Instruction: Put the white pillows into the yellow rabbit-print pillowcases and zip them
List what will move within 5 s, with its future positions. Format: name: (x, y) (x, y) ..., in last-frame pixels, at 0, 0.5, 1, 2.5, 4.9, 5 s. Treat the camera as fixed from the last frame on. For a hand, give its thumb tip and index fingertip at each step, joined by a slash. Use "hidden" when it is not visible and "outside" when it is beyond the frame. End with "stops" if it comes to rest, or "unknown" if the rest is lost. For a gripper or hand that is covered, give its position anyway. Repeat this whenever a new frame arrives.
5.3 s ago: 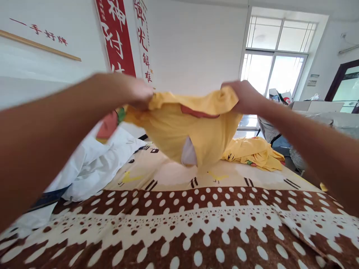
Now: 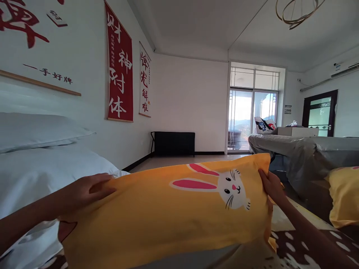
yellow rabbit-print pillowcase: (174, 209) (173, 197) (178, 207) (188, 230) (190, 256) (190, 254)
white pillow: (188, 259) (160, 248) (162, 243) (185, 212) (185, 208) (186, 208)
right hand: (259, 170)/(264, 181) (267, 151)/(267, 161) (262, 164)/(261, 168) (254, 191)/(250, 191) unknown

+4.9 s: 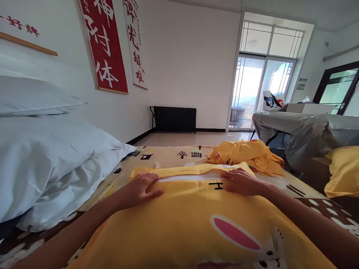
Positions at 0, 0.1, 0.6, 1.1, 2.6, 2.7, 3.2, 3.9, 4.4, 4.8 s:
yellow rabbit-print pillowcase: (194, 217) (194, 215) (208, 147) (193, 196) (191, 216) (186, 208) (184, 208) (187, 195) (190, 194) (205, 195)
white pillow: (188, 179) (188, 178) (208, 101) hidden hidden hidden (185, 182) (194, 181) (194, 180) (208, 177)
left hand: (163, 190)/(159, 187) (156, 188)/(151, 192) (135, 98)/(125, 114) (142, 127)/(126, 139) unknown

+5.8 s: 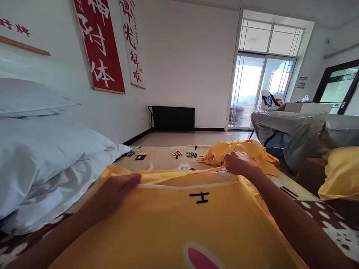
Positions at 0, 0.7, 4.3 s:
yellow rabbit-print pillowcase: (177, 219) (185, 218) (166, 191)
white pillow: (185, 182) (155, 197) hidden
left hand: (143, 177)/(133, 195) (244, 205)/(243, 189) unknown
right hand: (230, 167)/(228, 167) (241, 179)/(234, 176) (239, 172)/(233, 168)

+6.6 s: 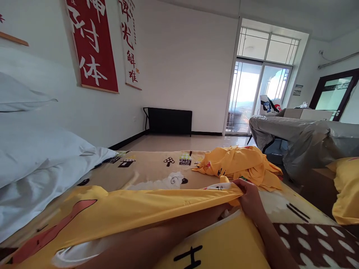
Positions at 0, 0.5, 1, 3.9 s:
yellow rabbit-print pillowcase: (154, 217) (148, 223) (152, 220) (145, 218)
white pillow: hidden (100, 255) (103, 253) (114, 246)
right hand: (233, 194)/(228, 189) (238, 196)/(231, 185) (245, 200)/(231, 189) (233, 197)/(225, 189)

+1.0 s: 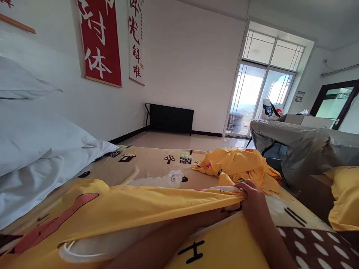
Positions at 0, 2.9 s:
yellow rabbit-print pillowcase: (154, 215) (147, 212)
white pillow: (107, 244) (118, 238)
left hand: (232, 213)/(239, 199) (227, 210)/(230, 206)
right hand: (246, 201)/(233, 189) (234, 198)/(227, 189)

